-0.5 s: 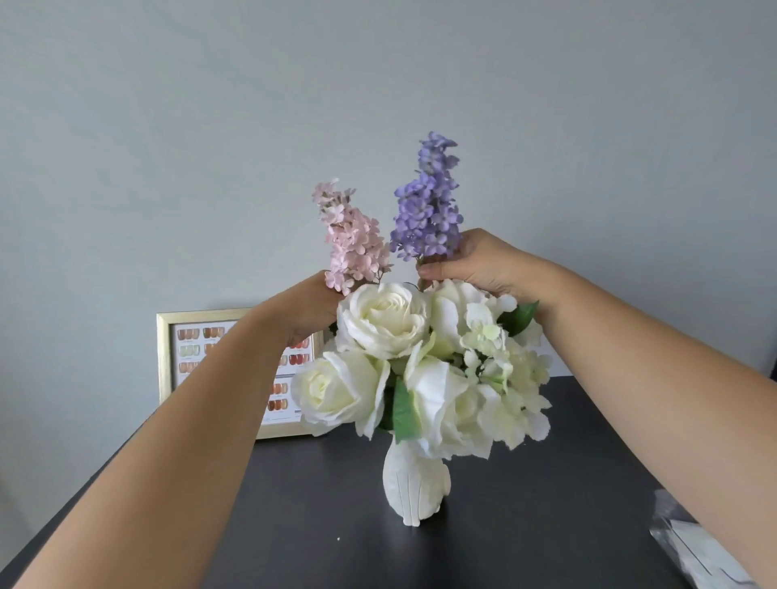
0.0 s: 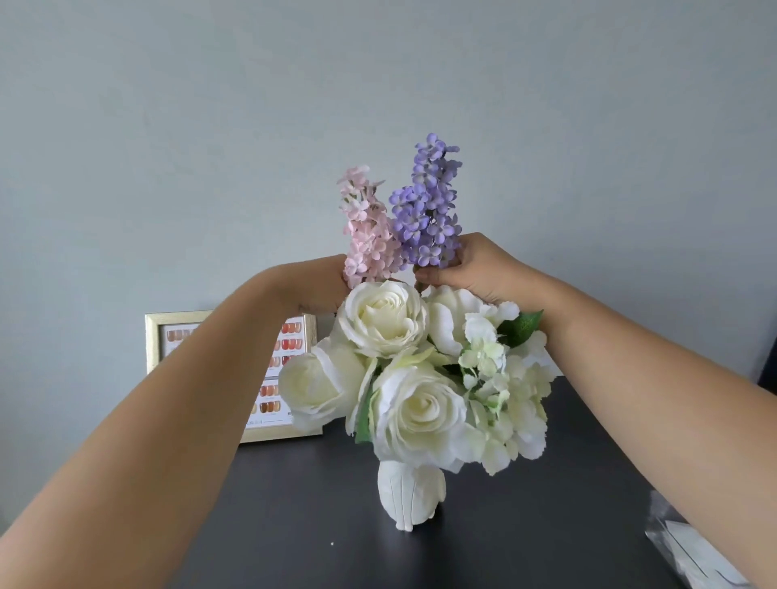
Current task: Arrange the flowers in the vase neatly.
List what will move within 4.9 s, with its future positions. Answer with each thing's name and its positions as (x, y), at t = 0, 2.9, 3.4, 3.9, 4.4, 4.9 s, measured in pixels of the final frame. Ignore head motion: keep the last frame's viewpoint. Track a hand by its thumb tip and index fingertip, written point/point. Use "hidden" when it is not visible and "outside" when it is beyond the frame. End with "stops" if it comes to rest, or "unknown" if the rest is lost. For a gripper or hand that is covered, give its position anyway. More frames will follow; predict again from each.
pink flower sprig: (369, 231) (343, 245) stops
purple flower sprig: (427, 209) (489, 231) stops
white rose and hydrangea bouquet: (415, 370) hidden (419, 374) (431, 370) (426, 375) (424, 373)

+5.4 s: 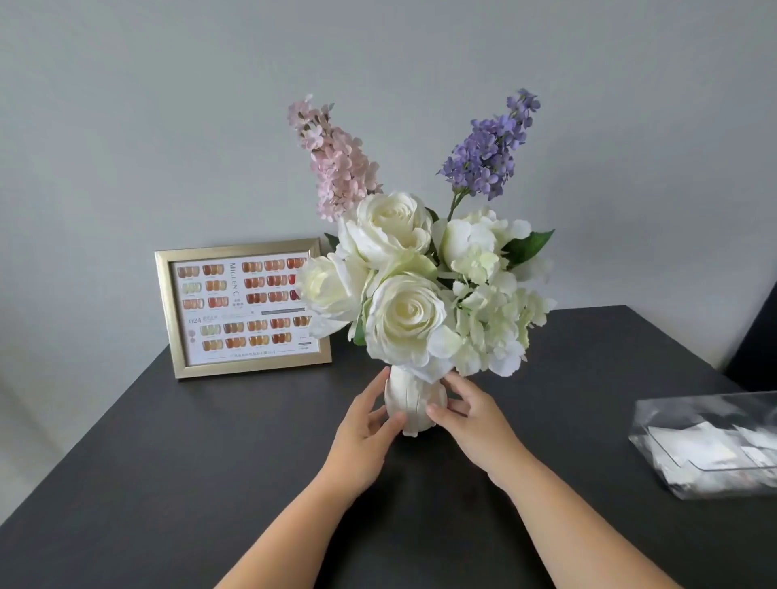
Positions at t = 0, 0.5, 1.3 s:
purple flower sprig: (489, 151) (466, 147) (452, 141)
white rose and hydrangea bouquet: (421, 285) (422, 255) (420, 233)
white ceramic vase: (415, 397) (411, 355) (406, 321)
left hand: (405, 415)/(393, 369) (404, 372)/(390, 333) (403, 339)/(388, 308)
right hand: (424, 406)/(426, 366) (423, 369)/(429, 337) (422, 333)/(427, 312)

